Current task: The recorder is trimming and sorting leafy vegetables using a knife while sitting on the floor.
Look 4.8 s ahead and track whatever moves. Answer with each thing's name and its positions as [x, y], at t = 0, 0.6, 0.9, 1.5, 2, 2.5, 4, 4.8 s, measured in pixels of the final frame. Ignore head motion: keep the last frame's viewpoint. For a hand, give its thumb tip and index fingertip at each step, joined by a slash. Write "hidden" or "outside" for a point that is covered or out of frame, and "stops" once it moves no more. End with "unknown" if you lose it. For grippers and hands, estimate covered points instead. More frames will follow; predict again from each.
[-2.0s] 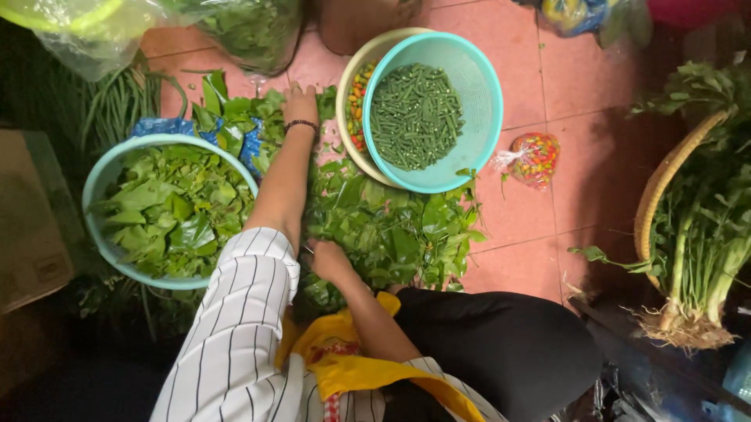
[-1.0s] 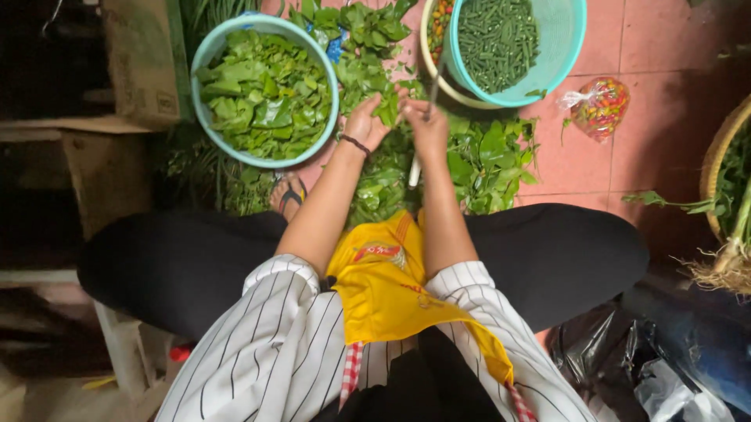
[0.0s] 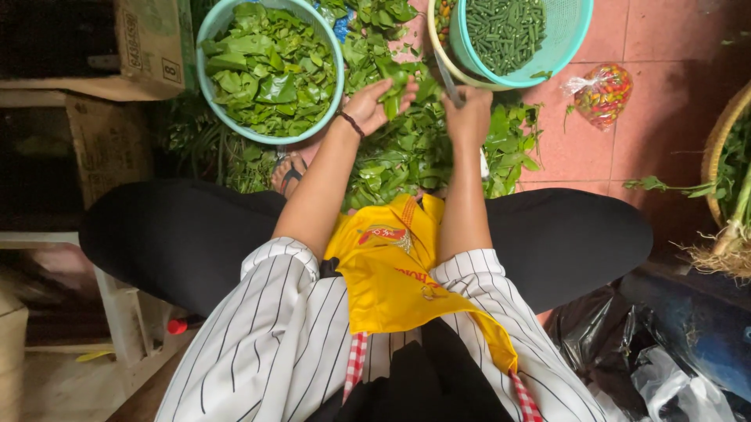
white-handled kitchen knife: [454, 94] [458, 91] [424, 103] [428, 97] [431, 108] [423, 112] [583, 47] [503, 34]
small leafy sprig: [397, 87] [405, 93] [387, 86] [397, 97] [403, 128] [407, 135] hidden hidden
handful of green leaves: hidden hidden hidden hidden hidden hidden [374, 61] [390, 57]
left hand: [393, 80]/[411, 81] [401, 85]/[414, 78] [375, 75]/[378, 62] [395, 99]/[396, 90] [409, 117]/[402, 120] [418, 130]/[412, 133] [363, 61]/[368, 60] [390, 58]/[385, 44]
right hand: [445, 92]/[456, 91] [443, 97]/[451, 102] [403, 107]/[404, 112] [418, 116]/[414, 120] [421, 122]/[418, 125] [416, 126]/[423, 128] [545, 62]/[553, 38] [495, 62]/[510, 53]

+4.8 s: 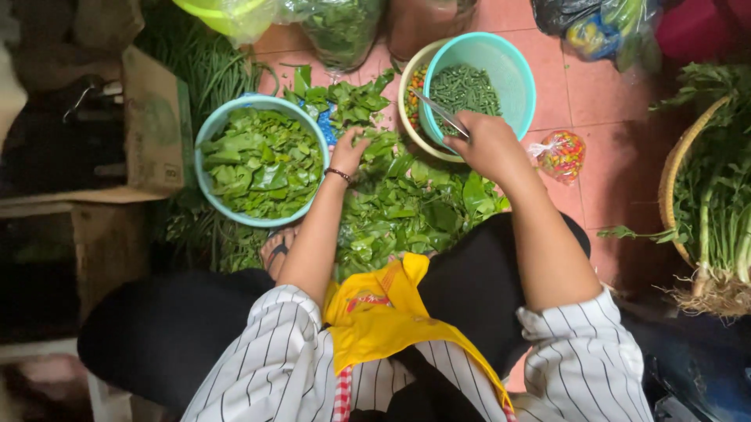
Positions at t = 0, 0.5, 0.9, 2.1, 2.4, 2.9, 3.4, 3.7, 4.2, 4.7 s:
white-handled kitchen knife: [449, 120] [445, 117] [442, 127] [437, 74] [451, 70] [442, 128] [382, 111] [383, 115] [352, 91] [344, 96]
large translucent plastic bag: outside outside outside outside outside outside outside outside [657, 411] [645, 390]
handful of green leaves: [368, 141] [388, 162] [400, 162] [410, 113] [405, 124] [428, 154] [368, 134] [369, 140] [340, 118] [332, 120]
left hand: [368, 141]/[363, 131] [383, 160]/[393, 144] [388, 159]/[393, 145] [423, 115]/[429, 120] [414, 104]/[418, 112] [451, 169]/[450, 167] [384, 109]/[385, 113] [384, 118]/[384, 119] [352, 90]/[357, 88] [341, 95]/[348, 94]
right hand: [447, 141]/[458, 132] [416, 129]/[422, 132] [418, 144]/[423, 143] [427, 72]/[432, 77] [438, 83]/[449, 89] [480, 132]/[490, 113] [608, 389]/[638, 394] [579, 395]/[605, 384] [587, 389]/[604, 400] [638, 373]/outside

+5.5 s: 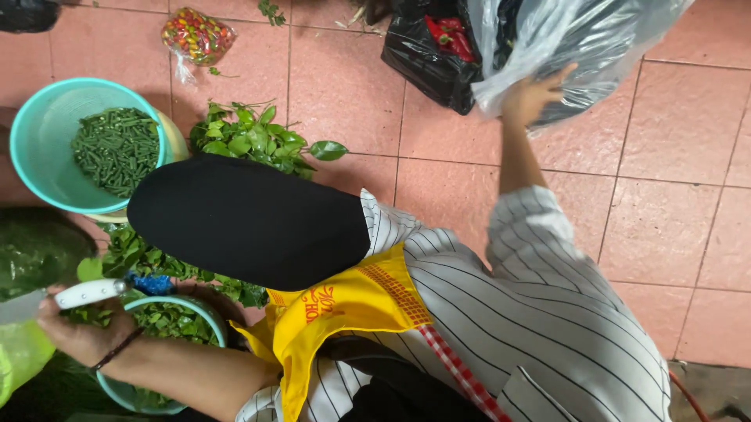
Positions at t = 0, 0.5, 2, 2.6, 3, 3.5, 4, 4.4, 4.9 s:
white-handled kitchen knife: [56, 301] [49, 292] [166, 166] [91, 200] [97, 175] [107, 196] [211, 182] [188, 149] [188, 149]
large translucent plastic bag: [581, 49] [624, 38] [540, 166] [540, 166] [540, 166] [540, 166] [540, 166] hidden hidden
handful of green leaves: [89, 312] [75, 301] [156, 241] [128, 246] [138, 312] [148, 296] [117, 321] hidden hidden
left hand: [41, 310]/[49, 297] [27, 310]/[44, 296] [123, 244]/[140, 232] [126, 249]/[148, 247] [95, 305]/[115, 303] [110, 297]/[124, 292] [111, 311]/[102, 319] [116, 268]/[105, 272] [107, 192]/[104, 186]
right hand: [540, 78]/[582, 75] [601, 95]/[642, 99] [99, 152]/[99, 156] [102, 227]/[113, 217] [108, 194]/[124, 178] [115, 231]/[123, 216] [231, 189]/[244, 164] [224, 166]/[225, 142] [211, 154]/[206, 133]

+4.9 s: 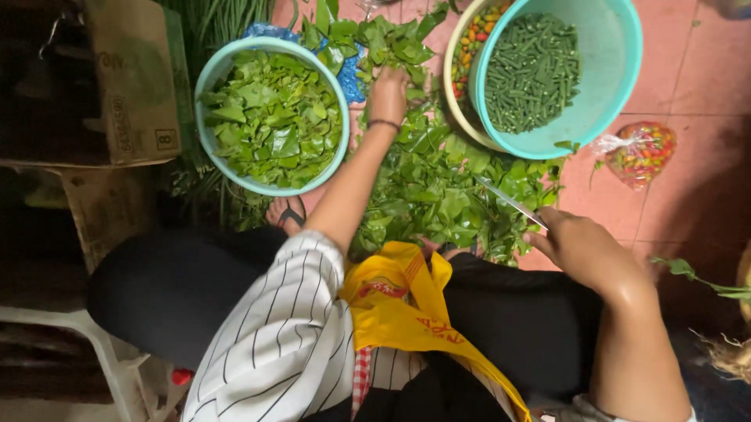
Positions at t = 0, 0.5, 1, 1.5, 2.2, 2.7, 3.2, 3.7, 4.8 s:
white-handled kitchen knife: [520, 207] [517, 207] [533, 206] [536, 216] [542, 215] [534, 202] [524, 172] [512, 163] [513, 173]
broad-leaved green sprig: hidden hidden hidden hidden hidden hidden [450, 171] [472, 165] [448, 188]
left hand: [396, 80]/[400, 76] [378, 83]/[382, 80] [419, 140]/[406, 116] [441, 146]/[441, 130] [444, 141]/[444, 132] [420, 167]/[426, 156] [445, 178]/[445, 172] [452, 167]/[458, 156] [469, 188]/[476, 186]
right hand: [529, 237]/[539, 221] [529, 234]/[538, 219] [545, 237]/[556, 221] [549, 248]/[560, 230] [556, 244]/[568, 226] [549, 235]/[564, 217] [532, 209]/[547, 192] [507, 195]/[512, 189] [498, 199]/[500, 177]

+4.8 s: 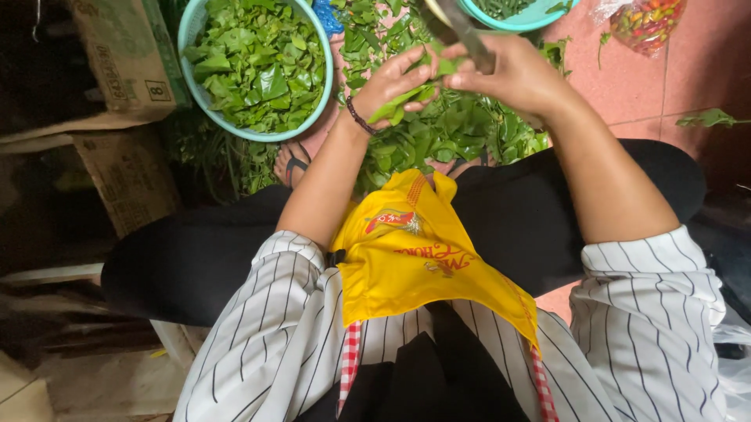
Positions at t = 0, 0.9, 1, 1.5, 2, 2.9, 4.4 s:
white-handled kitchen knife: [469, 38] [449, 73] [451, 89] [500, 70] [472, 77] [549, 30] [478, 44]
broad-leaved green sprig: [417, 88] [427, 73] hidden hidden hidden hidden hidden
light green leaf cluster: hidden hidden hidden [385, 130] [416, 108] hidden hidden
left hand: [428, 68]/[436, 67] [414, 58]/[413, 65] unknown
right hand: [458, 70]/[458, 49] [438, 91]/[435, 89] [442, 103]/[442, 101] [478, 95]/[487, 71] [455, 101]/[462, 87] [523, 47]/[536, 32] [448, 80]/[453, 79]

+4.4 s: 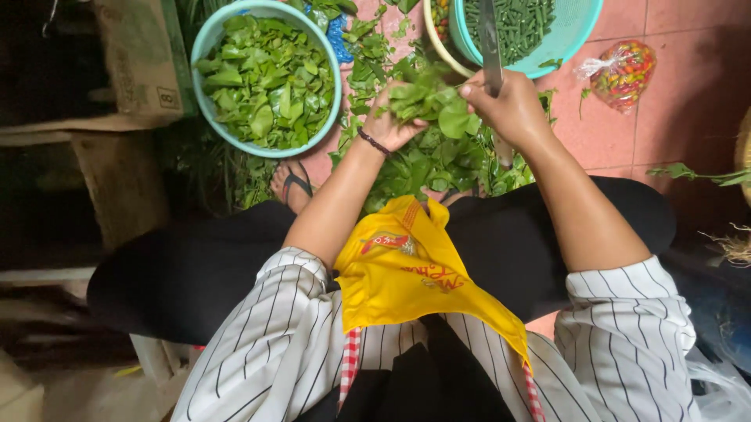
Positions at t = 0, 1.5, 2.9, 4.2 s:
white-handled kitchen knife: [492, 64] [525, 64] [578, 62] [534, 90]
leafy green stem bunch: [428, 101] [452, 97] [248, 42] hidden
left hand: [401, 80]/[424, 82] [432, 124]/[429, 119] [266, 35]/[259, 34] [391, 67]/[394, 60]
right hand: [463, 93]/[466, 94] [490, 74]/[492, 76] [564, 103]/[578, 78] [530, 118]/[538, 98]

